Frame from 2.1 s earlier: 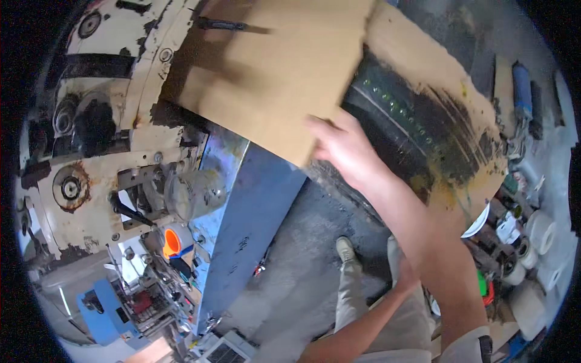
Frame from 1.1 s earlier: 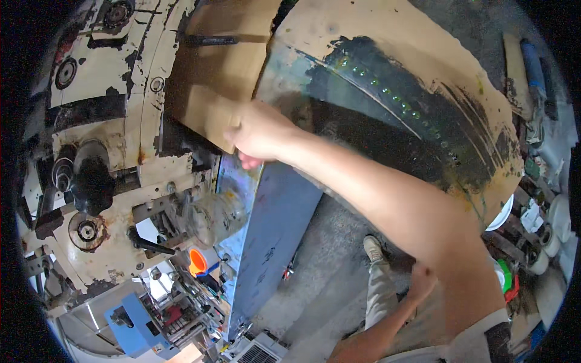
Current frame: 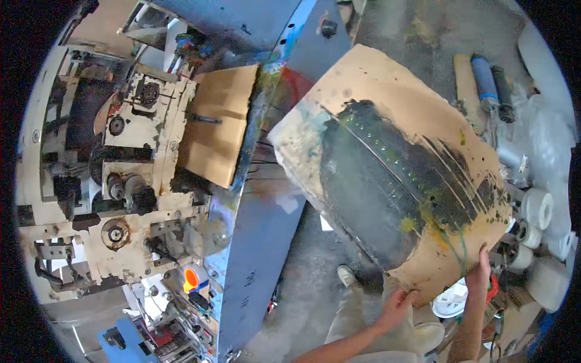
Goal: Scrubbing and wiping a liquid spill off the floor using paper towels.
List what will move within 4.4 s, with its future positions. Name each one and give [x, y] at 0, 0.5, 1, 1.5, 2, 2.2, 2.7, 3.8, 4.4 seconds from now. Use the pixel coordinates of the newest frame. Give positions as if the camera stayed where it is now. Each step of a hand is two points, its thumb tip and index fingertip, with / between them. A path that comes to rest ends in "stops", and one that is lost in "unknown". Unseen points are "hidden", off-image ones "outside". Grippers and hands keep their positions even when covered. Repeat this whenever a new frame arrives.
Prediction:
ink-stained cardboard sheet: [390, 172] [406, 201] [386, 215] [375, 220] [383, 207] [390, 196] [379, 175] stops
bunch of white paper towels: [327, 223] [327, 223] [327, 223] [327, 223] [327, 223] [327, 223] [327, 223] [319, 227] [315, 231]
left hand: [416, 294]/[415, 291] [400, 284]/[396, 286] [356, 291]/[360, 286] [342, 295]/[343, 293] [355, 261]/[356, 258] [352, 245]/[353, 242] [342, 246]/[342, 245] [317, 257]/[315, 255] [321, 265]/[318, 261]
right hand: [490, 247]/[480, 235] [456, 269]/[453, 261] [405, 293]/[406, 290] [390, 297]/[394, 291] [395, 267]/[397, 263] [397, 242]/[397, 240] [380, 207]/[379, 207] [335, 220]/[329, 211] [336, 219]/[331, 217]

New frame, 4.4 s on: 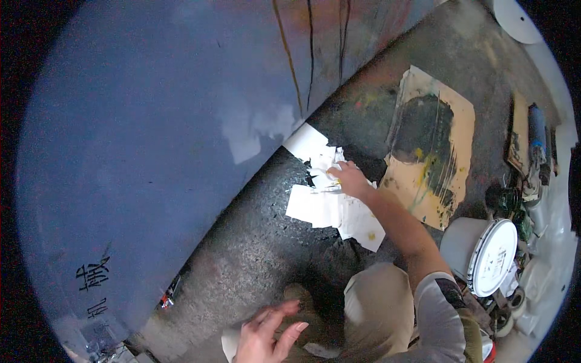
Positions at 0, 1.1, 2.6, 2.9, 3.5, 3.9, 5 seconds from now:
bunch of white paper towels: [330, 172] [347, 170] [314, 135] [323, 182] [352, 201] [357, 212] [351, 161]
left hand: [308, 325]/[298, 306] [324, 333]/[312, 315] [280, 328]/[271, 315] [280, 341]/[271, 325] [288, 358]/[280, 338] [303, 362]/[299, 340] [316, 341]/[311, 316]
right hand: [342, 180]/[332, 171] [343, 183]/[348, 174] [329, 138]/[327, 126] [341, 189]/[334, 180] [354, 216]/[361, 188] [371, 226]/[363, 208] [351, 171]/[351, 152]

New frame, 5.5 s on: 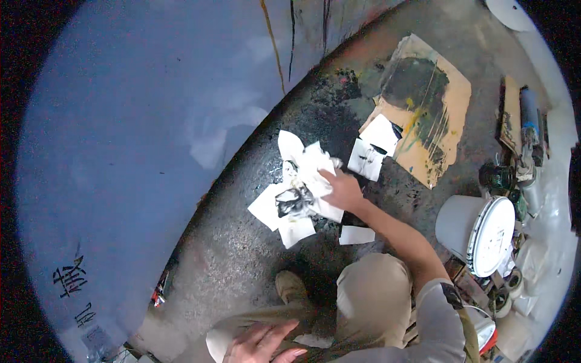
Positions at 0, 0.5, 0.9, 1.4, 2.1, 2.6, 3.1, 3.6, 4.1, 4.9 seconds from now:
bunch of white paper towels: [313, 177] [374, 174] [371, 175] [358, 166] [368, 168] [351, 164] [340, 119] [347, 207] [350, 120] [361, 202]
left hand: [305, 353]/[298, 324] [298, 345]/[294, 317] [311, 347]/[307, 314] [328, 342]/[326, 313] [324, 352]/[321, 320] [324, 337]/[322, 305] [325, 334]/[319, 304] [314, 342]/[307, 311] [307, 346]/[301, 316] [322, 346]/[315, 317]
right hand: [329, 194]/[329, 170] [380, 166]/[392, 154] [376, 180]/[389, 159] [365, 171]/[373, 148] [379, 176]/[385, 161] [358, 171]/[361, 149] [339, 118]/[344, 101] [365, 212]/[354, 195] [356, 125]/[366, 103] [381, 214]/[369, 194]

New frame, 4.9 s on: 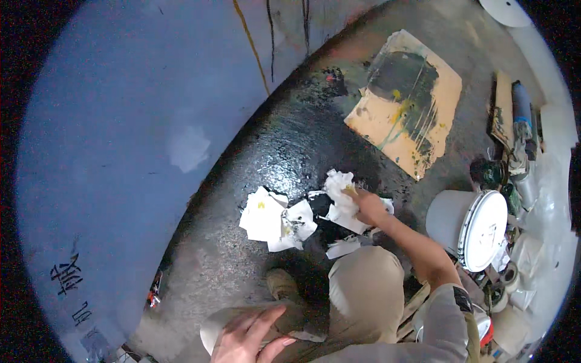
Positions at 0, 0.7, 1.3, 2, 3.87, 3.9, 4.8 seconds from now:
bunch of white paper towels: [343, 200] [398, 183] [398, 185] [386, 181] [377, 129] [377, 130] [334, 214]
left hand: [295, 341]/[286, 312] [313, 325]/[310, 295] [305, 326]/[302, 296] [319, 319]/[318, 285] [330, 333]/[326, 302] [331, 332]/[327, 301] [318, 349]/[312, 319]
right hand: [364, 211]/[351, 192] [417, 188]/[426, 173] [414, 194]/[417, 180] [389, 202]/[404, 176] [385, 149]/[395, 122] [379, 150]/[389, 121] [362, 227]/[355, 206]

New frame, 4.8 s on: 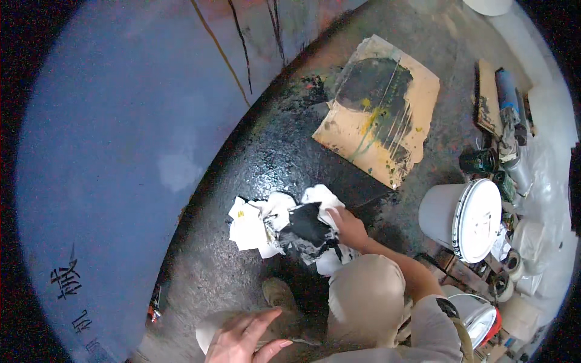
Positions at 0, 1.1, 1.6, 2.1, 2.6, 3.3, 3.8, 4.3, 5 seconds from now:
bunch of white paper towels: [313, 221] [330, 237] [321, 161] [235, 212] [239, 216] [307, 165] [274, 211] [338, 172] [407, 176]
left hand: [288, 344]/[279, 314] [296, 337]/[286, 306] [287, 340]/[276, 309] [263, 340]/[254, 305] [270, 331]/[261, 295] [259, 321]/[251, 287] [272, 315]/[270, 282] [285, 326]/[276, 294] [317, 318]/[310, 280]
right hand: [343, 231]/[333, 211] [347, 252]/[347, 231] [325, 181]/[335, 155] [259, 228]/[248, 196] [258, 218]/[244, 210] [331, 183]/[327, 156] [299, 218]/[288, 205] [354, 193]/[361, 167] [416, 190]/[409, 181]

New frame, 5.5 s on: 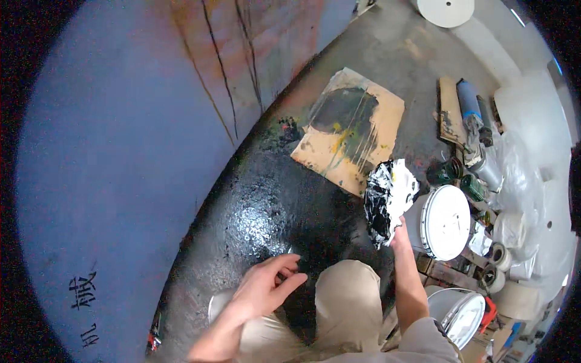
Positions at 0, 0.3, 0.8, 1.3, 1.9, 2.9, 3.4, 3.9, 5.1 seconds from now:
ink-stained cardboard sheet: [350, 130] [350, 130] [350, 130] [357, 120] [377, 92] [567, 257] hidden hidden hidden
bunch of white paper towels: [390, 200] [403, 211] [403, 218] [397, 218] [442, 207] hidden hidden hidden hidden
left hand: [305, 281]/[299, 259] [336, 185]/[333, 193] [353, 157]/[353, 159] [352, 152]/[351, 156] [420, 93]/[415, 93] unknown
right hand: [396, 210]/[390, 203] [399, 220]/[399, 213] [398, 232]/[400, 225] [392, 231]/[395, 225] [442, 227]/[439, 220] unknown

